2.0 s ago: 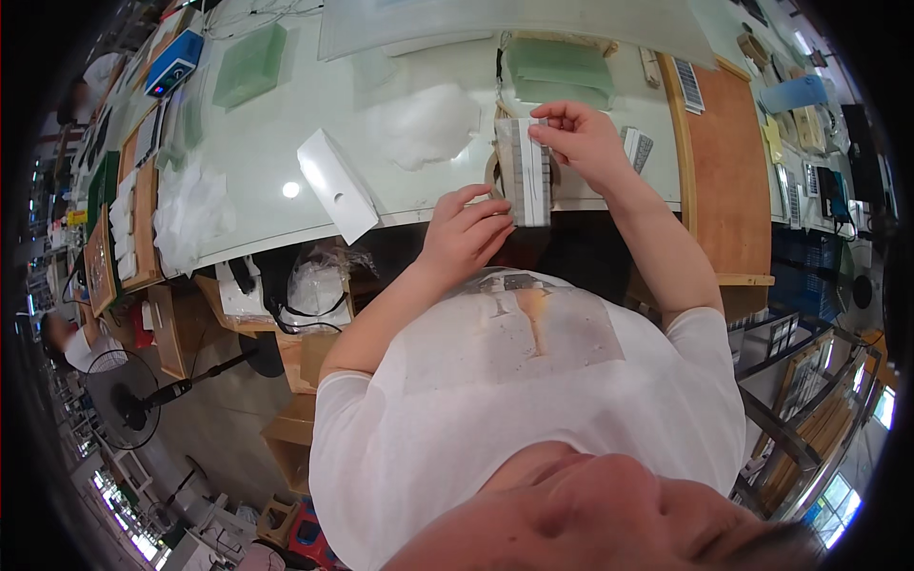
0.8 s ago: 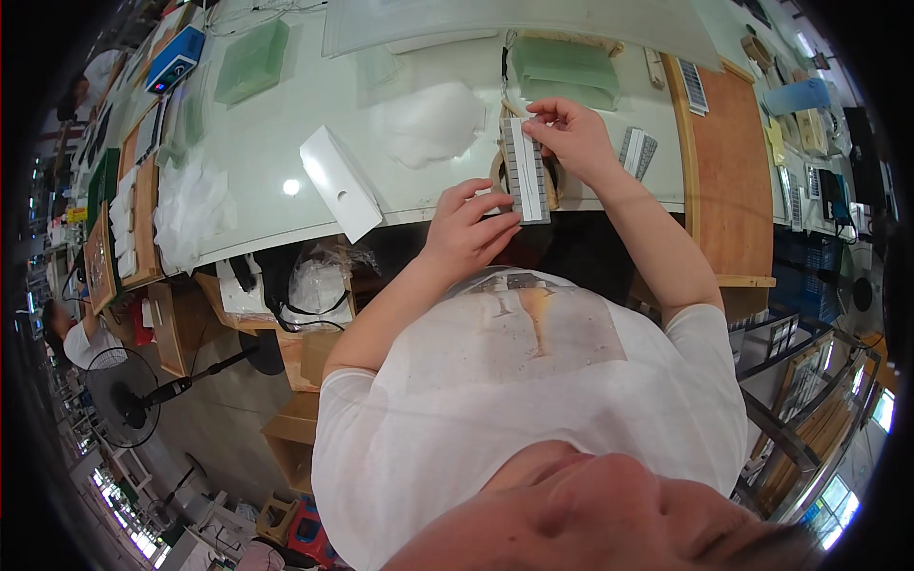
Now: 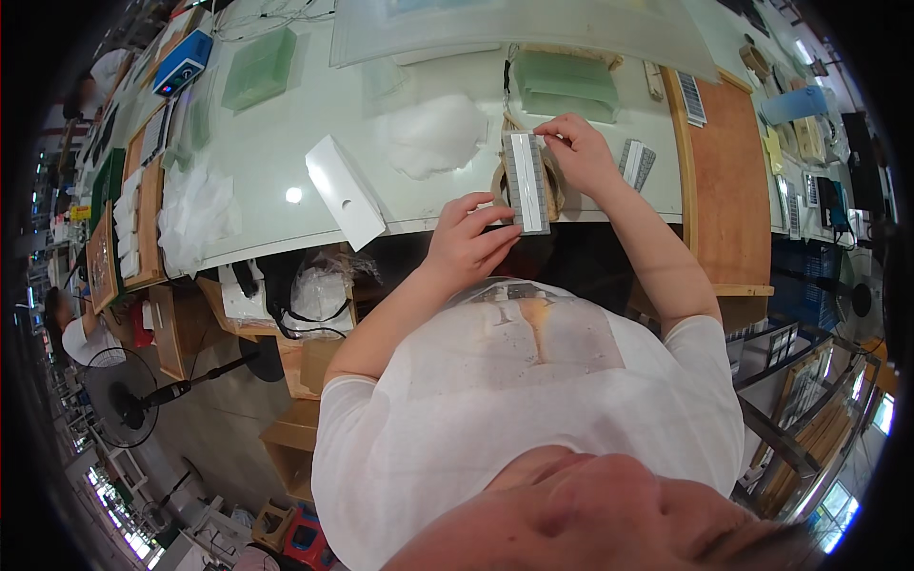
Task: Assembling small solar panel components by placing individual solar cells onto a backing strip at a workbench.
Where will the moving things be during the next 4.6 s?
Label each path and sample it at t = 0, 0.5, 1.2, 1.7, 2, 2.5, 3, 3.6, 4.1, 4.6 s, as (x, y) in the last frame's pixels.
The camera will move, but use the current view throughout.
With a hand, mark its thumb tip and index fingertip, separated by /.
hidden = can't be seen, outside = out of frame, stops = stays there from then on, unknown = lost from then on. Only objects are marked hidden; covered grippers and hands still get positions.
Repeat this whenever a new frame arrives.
white backing sheet with hole: (344, 193) (344, 193) (344, 193) (344, 193) (344, 193) (344, 193) (345, 190) (511, 171) (602, 158) (600, 164)
right hand: (549, 138)/(538, 134) (549, 138)/(539, 133) (549, 137)/(541, 132) (546, 134)/(539, 130) (545, 133)/(539, 128) (565, 137)/(557, 129) (588, 151)/(580, 144) (530, 193)/(516, 186) (598, 182)/(591, 180) (595, 189)/(588, 187)

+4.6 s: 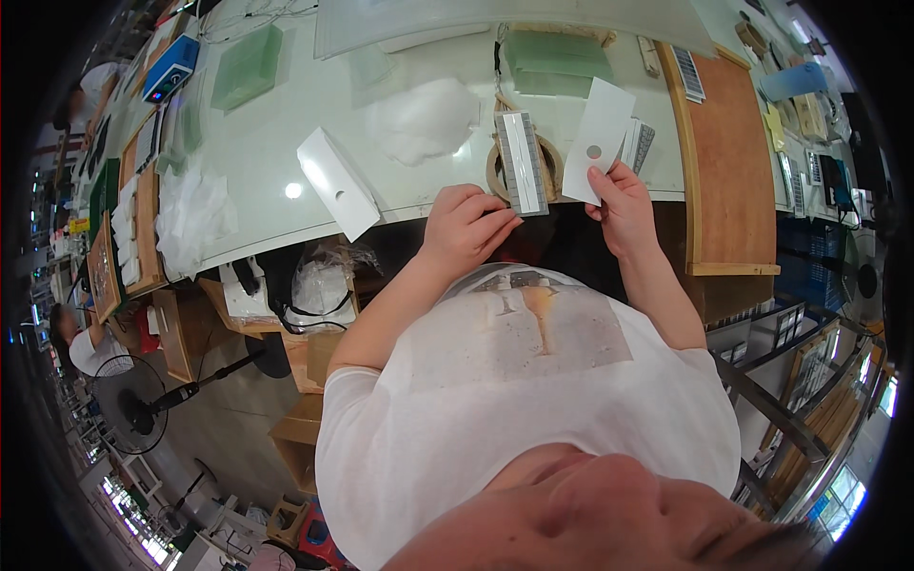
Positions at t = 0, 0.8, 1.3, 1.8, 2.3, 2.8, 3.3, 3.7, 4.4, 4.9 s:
solar cell strip panel: (520, 163) hidden hidden hidden (527, 170) (515, 182) stops
white backing sheet with hole: (597, 141) (522, 157) (525, 162) (523, 164) hidden hidden hidden hidden hidden hidden
left hand: (510, 223)/(512, 215) (510, 159)/(498, 164) (515, 163)/(496, 170) (511, 164)/(504, 152) (483, 180)/(480, 158) (453, 184)/(465, 188) (457, 189)/(467, 190) (459, 191)/(468, 194) (460, 197)/(472, 200) (464, 200)/(476, 204)
right hand: (593, 168)/(586, 166) (542, 209)/(544, 175) (542, 211)/(554, 197) (544, 218)/(546, 197) (578, 182)/(582, 164) (580, 180)/(577, 170) (577, 177)/(574, 174) (568, 176)/(572, 181) stops

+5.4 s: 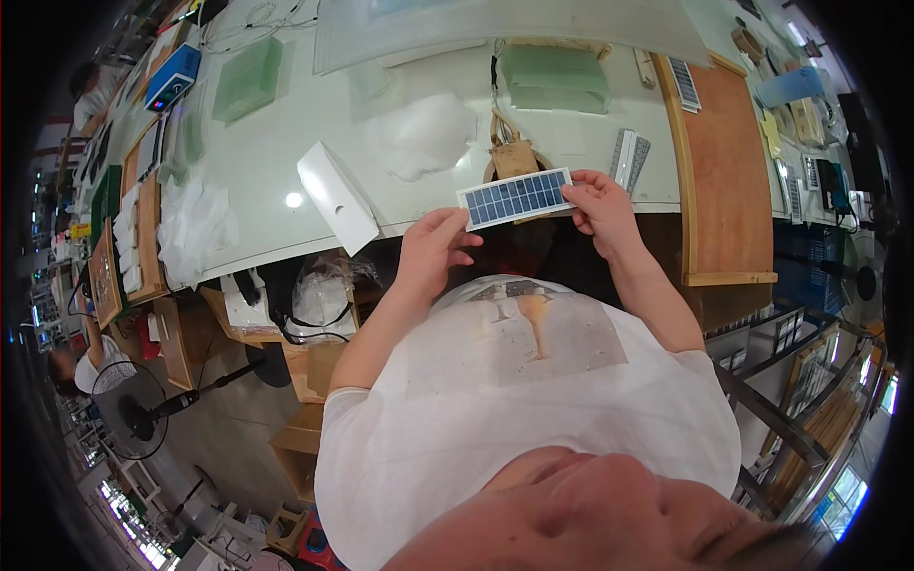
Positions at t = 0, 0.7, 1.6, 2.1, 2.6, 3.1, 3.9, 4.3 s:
solar cell strip panel: (517, 198) (703, 101) (687, 86) stops
clear glass plate: hidden hidden (555, 70) (525, 186) stops
translucent film sheet: hidden hidden hidden (430, 141) (381, 148) (503, 184) (524, 183) (523, 182)
left hand: (462, 211)/(467, 213) (469, 219)/(467, 224) (435, 174)/(431, 159) (423, 155)/(423, 152) (359, 149)/(374, 134) (475, 150)/(486, 152) (507, 154)/(490, 157) (508, 154)/(489, 156)
right hand: (566, 186)/(570, 185) (709, 128)/(711, 123) (601, 74)/(600, 70) (560, 208)/(560, 190) (547, 196)/(550, 167) (521, 204)/(523, 171) (544, 212)/(554, 194) (543, 214)/(553, 195)

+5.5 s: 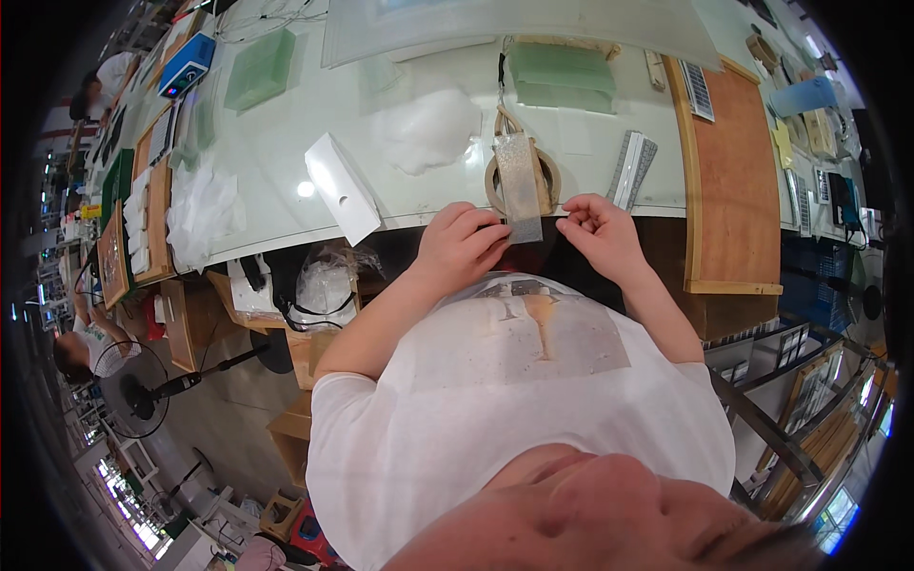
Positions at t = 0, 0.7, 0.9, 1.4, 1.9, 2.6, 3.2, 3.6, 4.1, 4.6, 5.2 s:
clear glass plate: (520, 193) (517, 189) (517, 189) (521, 218) (524, 222) (523, 222) (525, 223) (525, 223) (514, 174) stops
translucent film sheet: (518, 187) (516, 185) (516, 184) (521, 214) (522, 218) (521, 218) (525, 219) (524, 219) (514, 170) stops
left hand: (501, 244)/(506, 232) (508, 235)/(508, 247) (507, 236)/(507, 247) (501, 231)/(502, 240) (505, 237)/(506, 244) (504, 225)/(503, 239) (512, 227)/(511, 241) (525, 235)/(518, 258) (508, 220)/(512, 233) (515, 240)/(514, 228) (508, 231)/(509, 224)
right hand: (562, 227)/(565, 213) (540, 241)/(544, 232) (541, 241)/(544, 232) (546, 263)/(552, 251) (547, 267)/(553, 255) (552, 261)/(558, 250) (539, 240)/(541, 254) (539, 250)/(541, 254) (630, 158)/(649, 134) (635, 155)/(647, 132) (646, 120)/(646, 110)

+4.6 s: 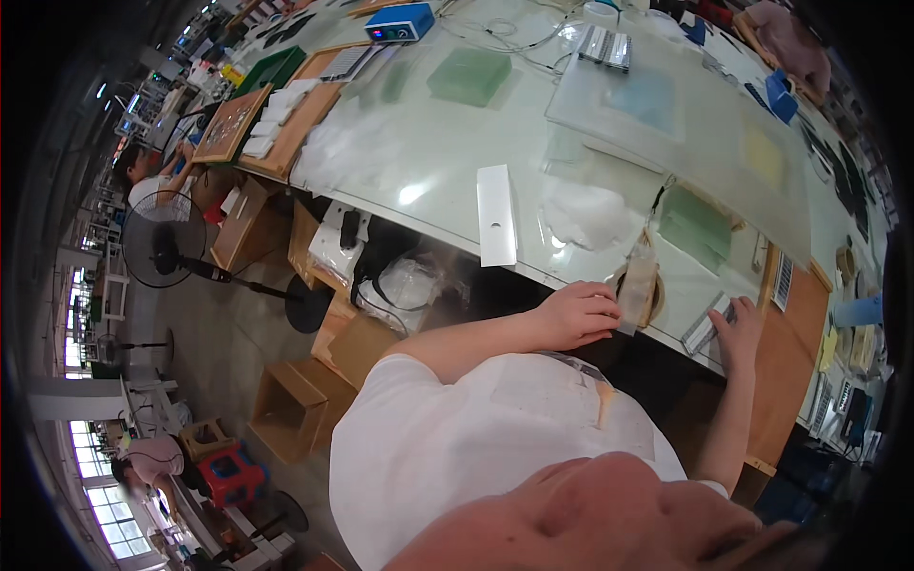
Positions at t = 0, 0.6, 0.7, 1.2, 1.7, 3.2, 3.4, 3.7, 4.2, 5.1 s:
solar cell strip panel: (706, 324) (715, 312) (705, 300) (636, 288) stops
right hand: (715, 317)/(732, 304) (739, 293)/(742, 285) (732, 288)/(734, 276) (655, 257)/(654, 248) (653, 256)/(651, 248) (663, 266)/(660, 254) stops

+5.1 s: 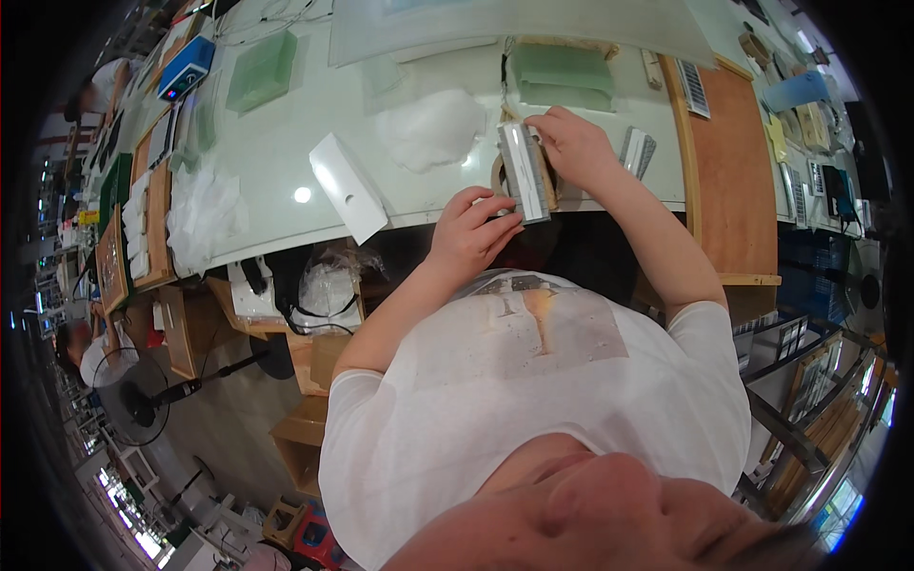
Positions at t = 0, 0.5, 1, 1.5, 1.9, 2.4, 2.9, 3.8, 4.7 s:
solar cell strip panel: (524, 171) (519, 176) (519, 176) hidden hidden hidden hidden (507, 195) (518, 191)
white backing sheet with hole: (348, 187) (348, 185) (341, 190) (503, 153) (518, 175) (520, 174) (519, 174) hidden hidden
left hand: (512, 229)/(517, 218) (373, 236)/(353, 215) (334, 229)/(331, 221) (505, 208)/(497, 186) (505, 177)/(497, 183) (507, 177)/(495, 185) (504, 177)/(500, 168) (446, 199)/(458, 202) (462, 192)/(460, 197)
right hand: (543, 135)/(531, 124) (561, 149)/(551, 139) (561, 154)/(550, 147) (528, 189)/(520, 179) (542, 214)/(550, 190) (541, 215)/(551, 199) (539, 228)/(539, 205) (566, 192)/(565, 178) (570, 187)/(565, 173)

